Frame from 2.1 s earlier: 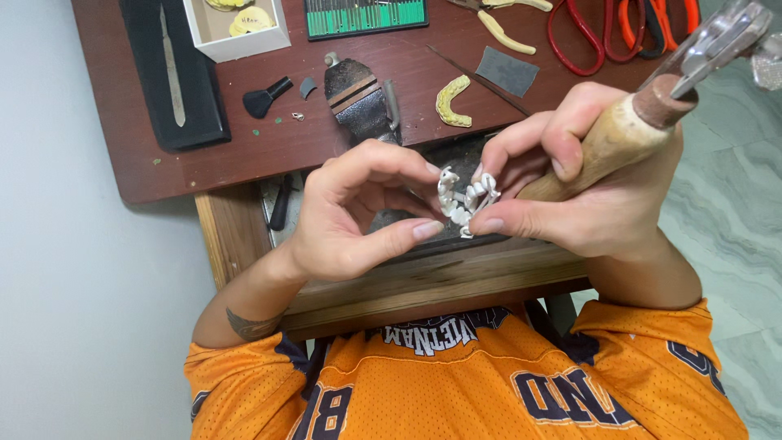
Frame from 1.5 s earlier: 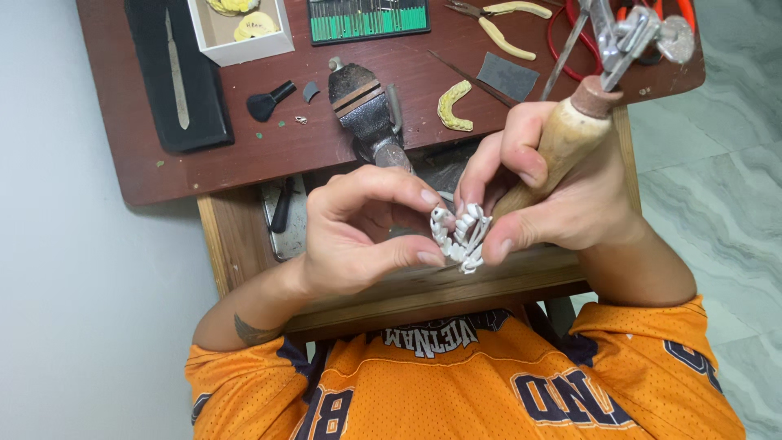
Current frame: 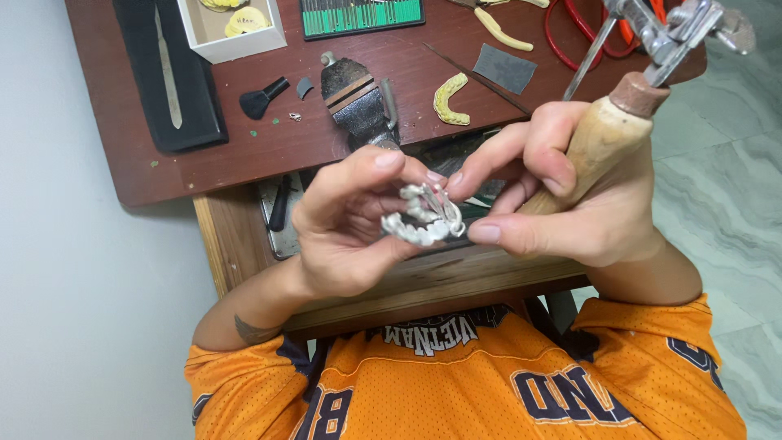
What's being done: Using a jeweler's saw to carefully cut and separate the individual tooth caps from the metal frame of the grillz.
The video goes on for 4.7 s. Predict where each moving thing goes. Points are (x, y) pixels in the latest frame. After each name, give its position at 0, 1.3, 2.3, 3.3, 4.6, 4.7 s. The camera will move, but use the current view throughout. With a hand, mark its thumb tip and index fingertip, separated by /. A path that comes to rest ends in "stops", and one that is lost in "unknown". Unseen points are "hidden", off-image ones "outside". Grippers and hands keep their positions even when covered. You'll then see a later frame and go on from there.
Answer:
silver grillz casting: (424, 218) (433, 229) (434, 233) (431, 249) (386, 170) (387, 175)
jeweler's saw with wooden handle: (635, 98) (639, 110) (603, 99) (639, 112) (469, 198) (453, 204)
left hand: (433, 242)/(389, 160) (435, 246)/(434, 214) (438, 279)/(431, 226) (401, 273)/(402, 266) (378, 187)/(381, 177) (382, 188)/(385, 176)
right hand: (474, 234)/(548, 184) (478, 229)/(544, 183) (473, 206)/(535, 178) (477, 224)/(543, 188) (457, 214)/(463, 207) (446, 221)/(454, 203)

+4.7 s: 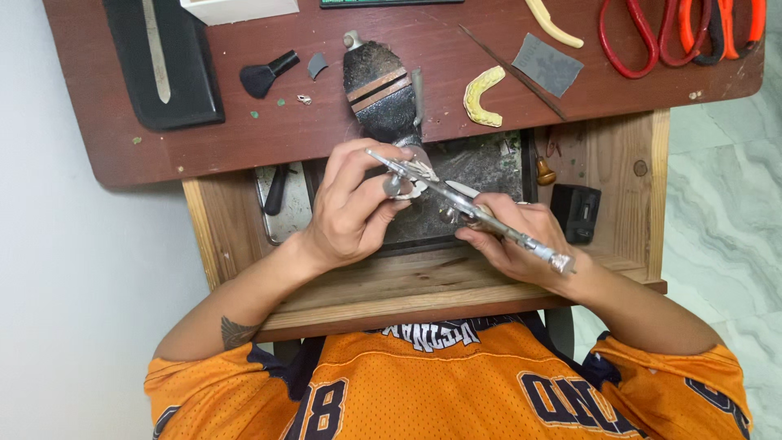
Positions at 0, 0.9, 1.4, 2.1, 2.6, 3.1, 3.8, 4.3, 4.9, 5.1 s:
silver grillz casting: (413, 182) (422, 179) (420, 180) (422, 178) (435, 206) (441, 215) (453, 219) (455, 232) (462, 243) (465, 245)
jeweler's saw with wooden handle: (474, 209) (471, 202) (467, 213) (485, 207) (636, 153) (653, 159) (573, 109) (553, 117) stops
left hand: (407, 197)/(410, 183) (428, 202)/(430, 193) (426, 204)/(434, 191) (429, 200)/(433, 191) (443, 234)/(447, 220) (449, 234)/(452, 211) (458, 236)/(458, 239) (453, 251)/(456, 252) (454, 271)/(464, 266) (452, 271)/(464, 265)
right hand: (465, 227)/(475, 208) (464, 213)/(476, 194) (468, 217)/(478, 200) (466, 223)/(474, 206) (464, 218)/(517, 208) (467, 200)/(518, 208) (463, 205)/(506, 200) (461, 215)/(500, 208) (461, 226)/(504, 216) (463, 227)/(501, 215)

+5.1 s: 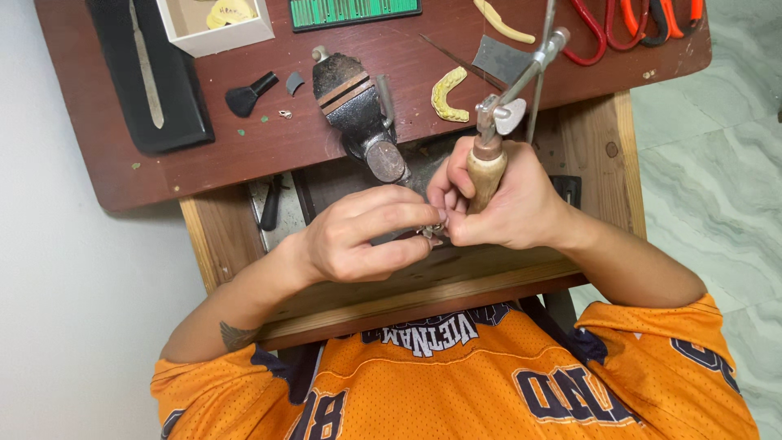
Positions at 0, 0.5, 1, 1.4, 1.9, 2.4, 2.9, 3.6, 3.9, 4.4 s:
silver grillz casting: (434, 229) (438, 236) (422, 213) (426, 220) (423, 216) (417, 212) (418, 199) (414, 191) (415, 203) (433, 212)
jeweler's saw with wooden handle: (503, 104) (509, 98) (614, 141) (623, 203) (608, 183) (608, 173) (611, 135) (613, 143) (628, 129) (670, 116)
left hand: (418, 249)/(433, 247) (442, 246)/(440, 252) (437, 232)/(427, 221) (444, 239)/(429, 228) (439, 233)/(428, 231) (431, 234)/(418, 220) (434, 225)/(419, 204) (422, 213)/(399, 186) (419, 221)/(398, 189) (428, 244)/(417, 187)
right hand: (434, 215)/(467, 199) (444, 220)/(473, 192) (444, 236)/(512, 208) (439, 230)/(504, 230) (438, 219)/(489, 225) (453, 221)/(505, 217) (454, 204)/(513, 195) (449, 196)/(511, 195) (466, 192)/(530, 190) (475, 192)/(554, 180)

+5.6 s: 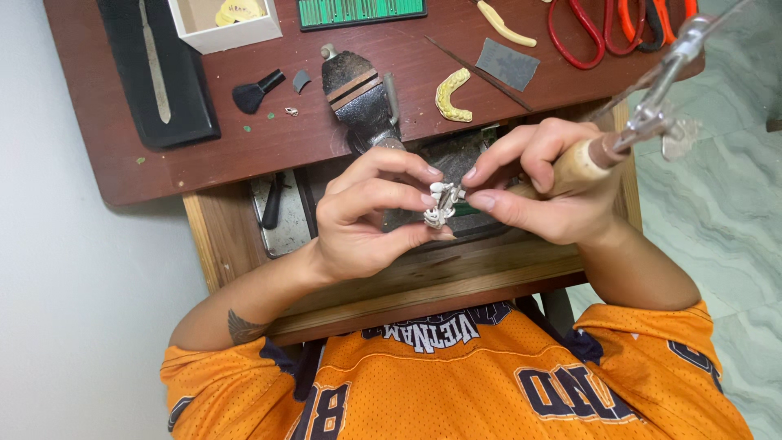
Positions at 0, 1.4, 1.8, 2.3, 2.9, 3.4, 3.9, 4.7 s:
silver grillz casting: (441, 204) (438, 215) (441, 225) (414, 203) (425, 199) (395, 160) (405, 167) (413, 166)
jeweler's saw with wooden handle: (643, 122) (546, 91) (537, 85) (582, 91) (642, 181) (509, 177) (442, 197) (451, 205)
left hand: (449, 233)/(430, 202) (444, 233)/(433, 204) (449, 239)/(436, 214) (428, 230)/(396, 199) (435, 229)/(420, 211) (403, 177)/(394, 167) (408, 173)/(409, 166) (409, 178)/(412, 173)
right hand: (478, 201)/(543, 188) (458, 200)/(507, 172) (457, 207)/(507, 174) (463, 204)/(527, 178) (457, 209)/(526, 203) (473, 220)/(480, 187) (453, 227)/(450, 194) (458, 213)/(456, 187)

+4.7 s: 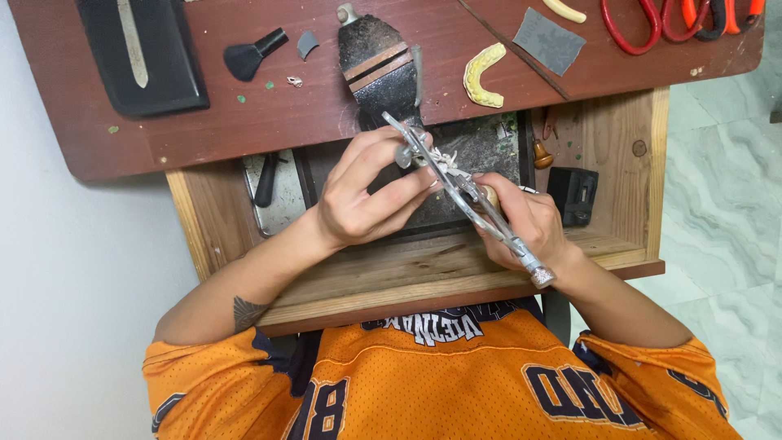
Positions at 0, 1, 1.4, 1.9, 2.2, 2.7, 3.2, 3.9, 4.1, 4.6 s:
silver grillz casting: (441, 165) (436, 167) (435, 166) (436, 165) (435, 163) (431, 163) (435, 163) (412, 169) (409, 168) (429, 173)
jeweler's saw with wooden handle: (470, 202) (470, 201) (470, 195) (478, 199) (478, 198) (468, 199) (467, 203) (465, 206) (460, 204) (460, 214)
left hand: (436, 179)/(440, 174) (443, 183)/(445, 165) (449, 186)/(443, 166) (446, 179)/(442, 167) (443, 180)/(441, 166) (441, 180)/(440, 163) (445, 184)/(441, 166) (422, 188)/(412, 175) (412, 184)/(410, 170) (441, 198)/(439, 180)
right hand: (477, 211)/(477, 182) (477, 213)/(477, 179) (479, 209)/(480, 180) (487, 215)/(488, 185) (488, 214)/(491, 186) (484, 214)/(483, 185) (485, 224)/(482, 190) (487, 247)/(491, 193) (486, 257)/(494, 195) (495, 233)/(485, 192)

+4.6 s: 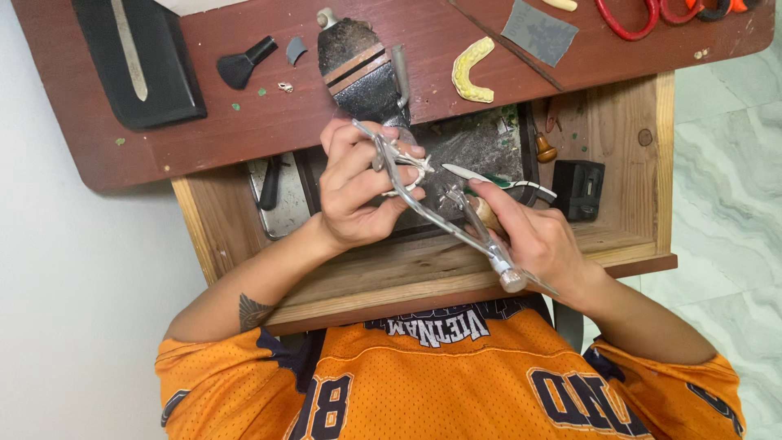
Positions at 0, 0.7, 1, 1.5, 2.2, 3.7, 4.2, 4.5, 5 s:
jeweler's saw with wooden handle: (450, 211) (463, 218) (467, 214) (478, 220) (463, 210) (467, 210) (461, 198) (464, 195) (467, 203)
left hand: (423, 196)/(420, 178) (418, 187)/(419, 196) (414, 192)/(424, 188) (417, 193)/(423, 192) (419, 188)/(423, 185) stops
right hand: (485, 229)/(474, 189) (470, 218)/(470, 188) (474, 217)/(470, 188) (476, 225)/(474, 191) (472, 216)/(470, 184) (483, 218)/(476, 191) (462, 223)/(462, 187) (458, 219)/(466, 186) (464, 229)/(473, 193)

